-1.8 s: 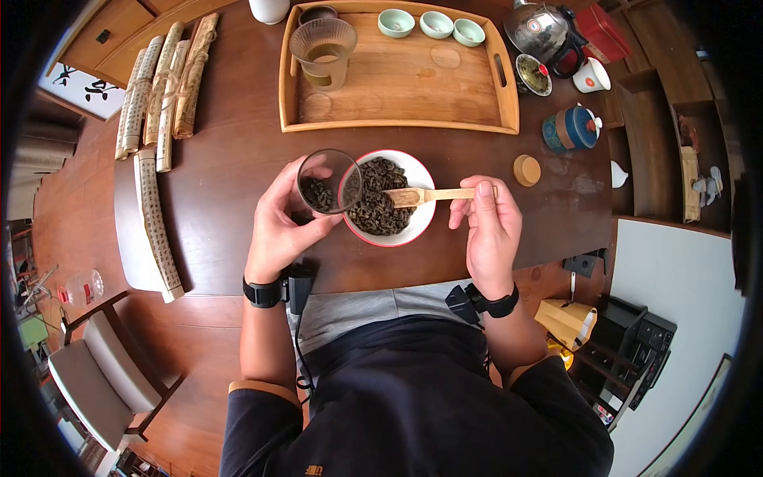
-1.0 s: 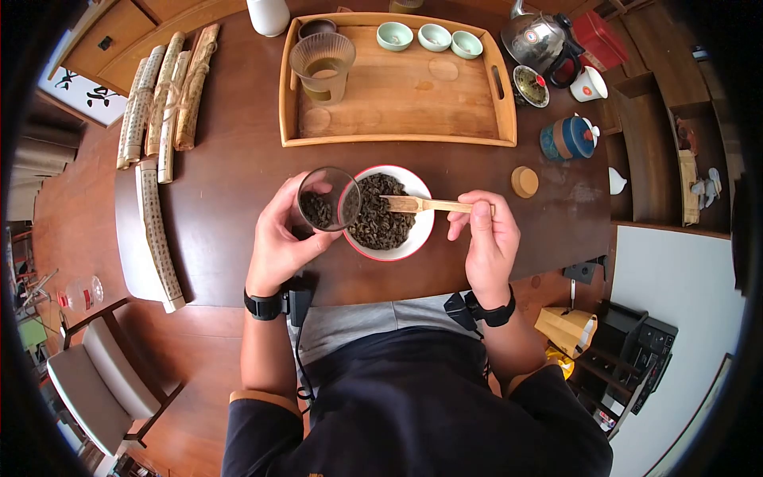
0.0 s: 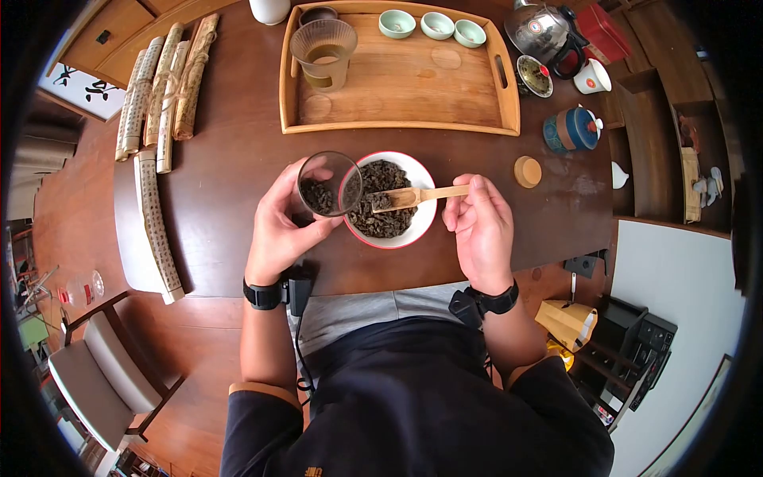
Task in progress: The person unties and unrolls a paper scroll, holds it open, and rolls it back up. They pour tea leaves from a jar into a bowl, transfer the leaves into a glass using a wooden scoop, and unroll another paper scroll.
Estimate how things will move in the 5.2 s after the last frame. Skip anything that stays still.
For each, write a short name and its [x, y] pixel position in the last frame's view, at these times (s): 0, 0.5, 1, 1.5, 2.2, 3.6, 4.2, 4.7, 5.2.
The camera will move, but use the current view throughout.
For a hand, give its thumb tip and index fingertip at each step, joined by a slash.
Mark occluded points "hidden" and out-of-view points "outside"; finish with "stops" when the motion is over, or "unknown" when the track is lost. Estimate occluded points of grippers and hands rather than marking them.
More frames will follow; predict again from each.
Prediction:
wooden tea scoop: [427, 194] [453, 184] [376, 201] [456, 214] [450, 194] [436, 192] [429, 195] [442, 192] [408, 180]
right hand: [480, 178]/[457, 183] [521, 165]/[489, 168] [431, 240]/[421, 209] [484, 195]/[480, 197] [469, 200]/[470, 192] [478, 180]/[457, 180] [476, 181]/[458, 184] [496, 178]/[477, 181] [477, 183]/[456, 168]

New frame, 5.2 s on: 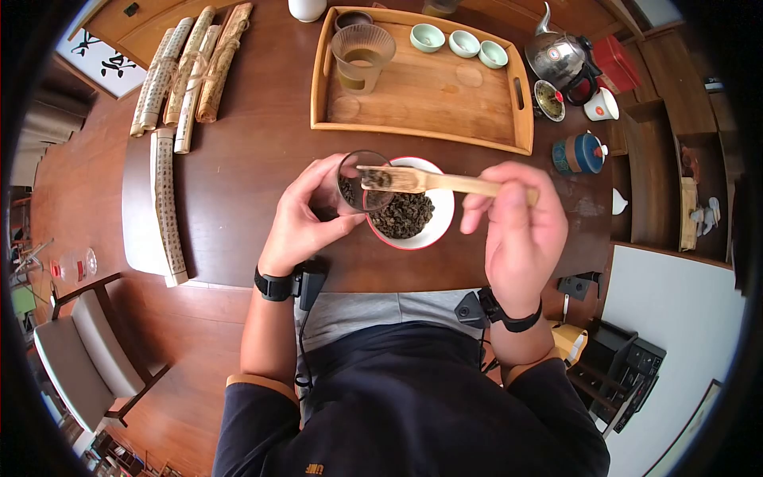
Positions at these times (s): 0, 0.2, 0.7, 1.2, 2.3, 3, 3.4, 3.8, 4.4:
wooden tea scoop: [444, 182] [419, 204] [466, 196] [448, 195] [460, 197] [455, 194] [452, 196] [450, 198] [446, 199]
right hand: [505, 190]/[487, 176] [449, 239]/[454, 215] [483, 224]/[489, 204] [461, 224]/[465, 205] [478, 203]/[477, 194] [486, 191]/[473, 187] stops

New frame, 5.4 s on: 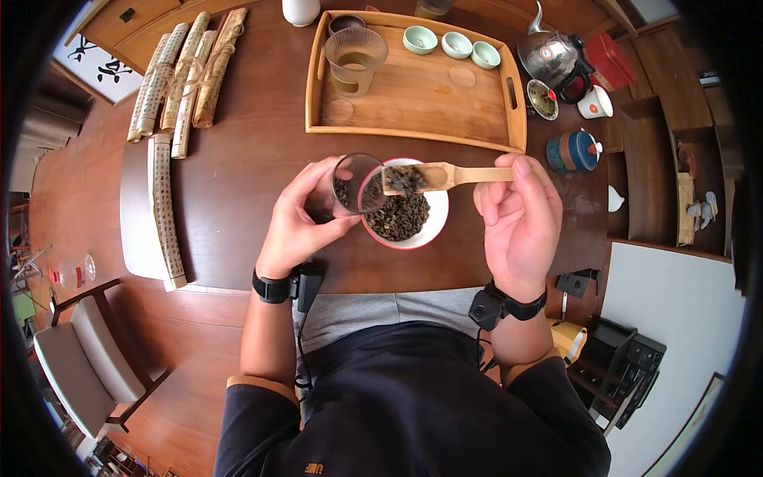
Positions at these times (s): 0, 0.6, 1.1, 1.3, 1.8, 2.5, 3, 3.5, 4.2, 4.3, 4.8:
wooden tea scoop: [459, 175] [457, 197] [437, 238] [447, 225] [461, 199] [455, 205] [451, 206] [445, 204] [471, 197] [476, 190] [414, 197]
right hand: [526, 164]/[500, 161] [501, 231]/[499, 208] [455, 250]/[457, 238] [466, 242]/[468, 231] [476, 215]/[478, 204] [485, 199]/[472, 197] [484, 197]/[469, 198] [481, 195]/[463, 195] [518, 188]/[497, 188] [528, 180]/[506, 179] [453, 226]/[453, 206]

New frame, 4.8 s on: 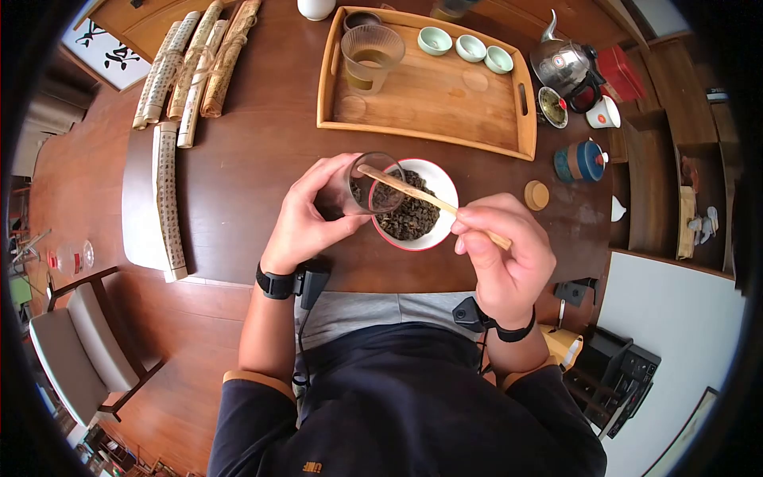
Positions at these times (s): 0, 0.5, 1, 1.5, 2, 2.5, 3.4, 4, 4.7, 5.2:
clear drinking glass: [370, 185] [365, 184] [363, 183] [363, 184] [363, 183] [364, 184] [359, 183] stops
wooden tea scoop: [429, 199] [482, 215] [461, 218] [460, 206] [461, 208] [471, 200] [469, 201] [465, 200] [461, 206] [457, 202]
right hand: [467, 230]/[468, 210] [506, 217]/[509, 207] [467, 223]/[481, 213] [465, 214]/[471, 208] [463, 211]/[469, 207] [479, 207]/[486, 202] [491, 199]/[486, 196] [493, 197]/[485, 195] [492, 197]/[480, 198] [488, 192]/[476, 193]

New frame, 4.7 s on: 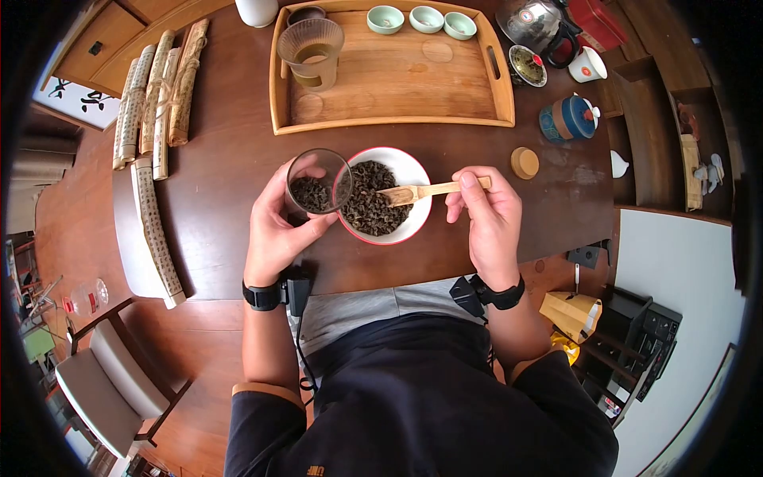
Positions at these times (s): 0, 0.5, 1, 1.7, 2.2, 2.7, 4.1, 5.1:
wooden tea scoop: [433, 190] [428, 186] [424, 187] [424, 164] [461, 179] [431, 218] [431, 191] [433, 184]
right hand: [465, 175]/[453, 178] [460, 169]/[448, 173] [467, 170]/[452, 173] [497, 148]/[474, 146] [524, 205]/[515, 183] [434, 212]/[452, 206] [441, 199]/[444, 192] [467, 170]/[454, 172]

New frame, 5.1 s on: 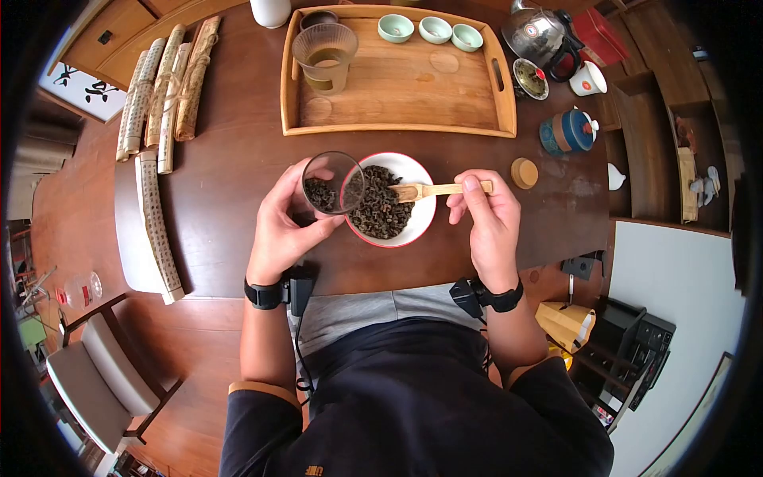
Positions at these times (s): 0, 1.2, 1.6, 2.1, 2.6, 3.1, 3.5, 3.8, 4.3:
wooden tea scoop: [438, 190] [436, 190] [436, 189] [437, 190] [438, 190] [438, 191] [453, 167] [399, 191] [455, 205]

